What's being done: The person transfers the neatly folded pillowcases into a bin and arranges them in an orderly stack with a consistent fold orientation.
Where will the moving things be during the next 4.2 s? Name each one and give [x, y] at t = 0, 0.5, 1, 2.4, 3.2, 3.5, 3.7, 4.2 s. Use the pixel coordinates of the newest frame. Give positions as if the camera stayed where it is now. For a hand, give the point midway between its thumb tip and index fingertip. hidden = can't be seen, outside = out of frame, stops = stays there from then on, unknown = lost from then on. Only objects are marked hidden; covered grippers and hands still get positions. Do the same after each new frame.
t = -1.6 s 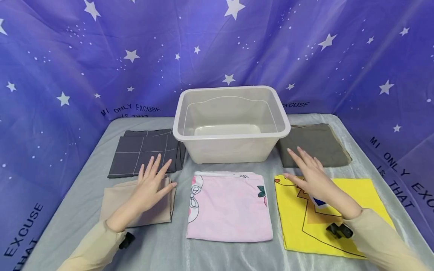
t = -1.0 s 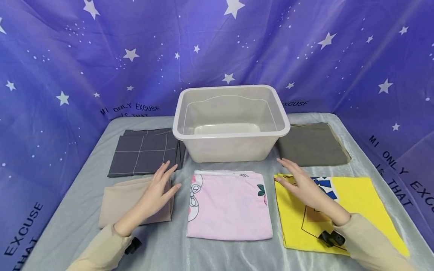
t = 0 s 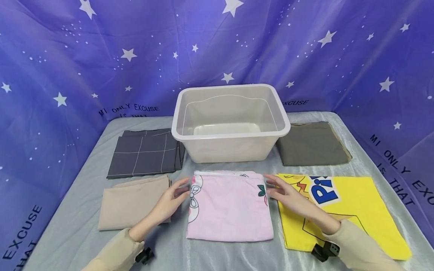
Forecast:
left hand: [192, 186] [195, 189] [196, 189] [198, 193] [199, 194] [198, 193] [198, 192] [197, 190]
right hand: [269, 184] [266, 187] [265, 188] [260, 192] [261, 192] [262, 190] [263, 189] [265, 186]

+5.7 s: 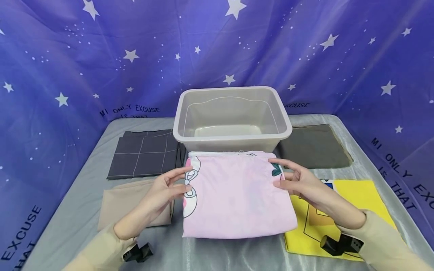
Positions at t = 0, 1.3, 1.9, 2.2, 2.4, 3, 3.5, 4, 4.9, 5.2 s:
folded pink cartoon pillowcase: [237, 193] [238, 165] [238, 145] [237, 137] [236, 134] [236, 122] [237, 114] [236, 112] stops
left hand: [194, 180] [190, 147] [193, 129] [194, 123] [194, 120] [197, 108] [199, 101] stops
right hand: [276, 172] [282, 141] [279, 123] [276, 117] [275, 113] [275, 103] [275, 98] [273, 95] [269, 95] [267, 97]

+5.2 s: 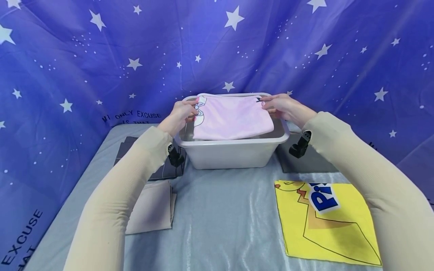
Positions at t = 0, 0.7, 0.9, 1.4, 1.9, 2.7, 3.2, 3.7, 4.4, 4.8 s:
folded pink cartoon pillowcase: [232, 117] [233, 120] [229, 135] stops
left hand: [201, 107] [200, 109] [199, 107] [210, 109] [212, 110] [218, 122] [234, 142] [253, 160] [266, 175] [271, 183]
right hand: [265, 103] [267, 105] [268, 103] [266, 109] [271, 113] [289, 123] [306, 136] [321, 149] [343, 165] [355, 172]

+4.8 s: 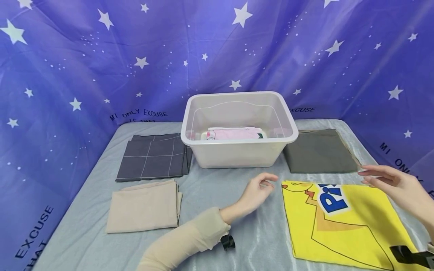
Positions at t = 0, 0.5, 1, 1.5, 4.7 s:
left hand: [279, 183] [286, 195] [289, 199] [292, 201] [298, 205]
right hand: [367, 174] [375, 183] [381, 189] [389, 194] unknown

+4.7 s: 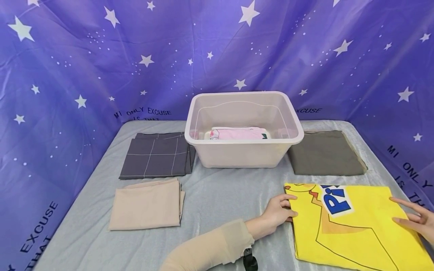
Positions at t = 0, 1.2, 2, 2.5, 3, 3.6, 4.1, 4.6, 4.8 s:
folded yellow Pikachu pillowcase: [351, 227] [335, 212] [314, 204] [302, 199] [292, 196] [281, 195] [274, 194] [270, 191] [269, 190]
left hand: [303, 208] [285, 196] [265, 190] [253, 187] [241, 185] [229, 184] [221, 183] [215, 182] [213, 180]

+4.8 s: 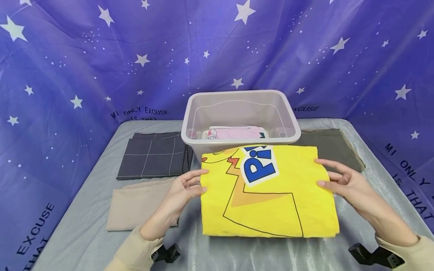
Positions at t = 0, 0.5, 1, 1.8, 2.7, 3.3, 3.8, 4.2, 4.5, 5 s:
folded yellow Pikachu pillowcase: [265, 190] [263, 183] [261, 174] [258, 157] [253, 143] [250, 135] [248, 130] [246, 122] [245, 119] [244, 115]
left hand: [210, 180] [206, 174] [205, 165] [203, 147] [202, 133] [201, 124] [201, 116] [201, 110] [200, 107] [199, 103]
right hand: [321, 172] [320, 164] [317, 154] [312, 137] [304, 123] [298, 115] [294, 110] [291, 105] [289, 102] [287, 99]

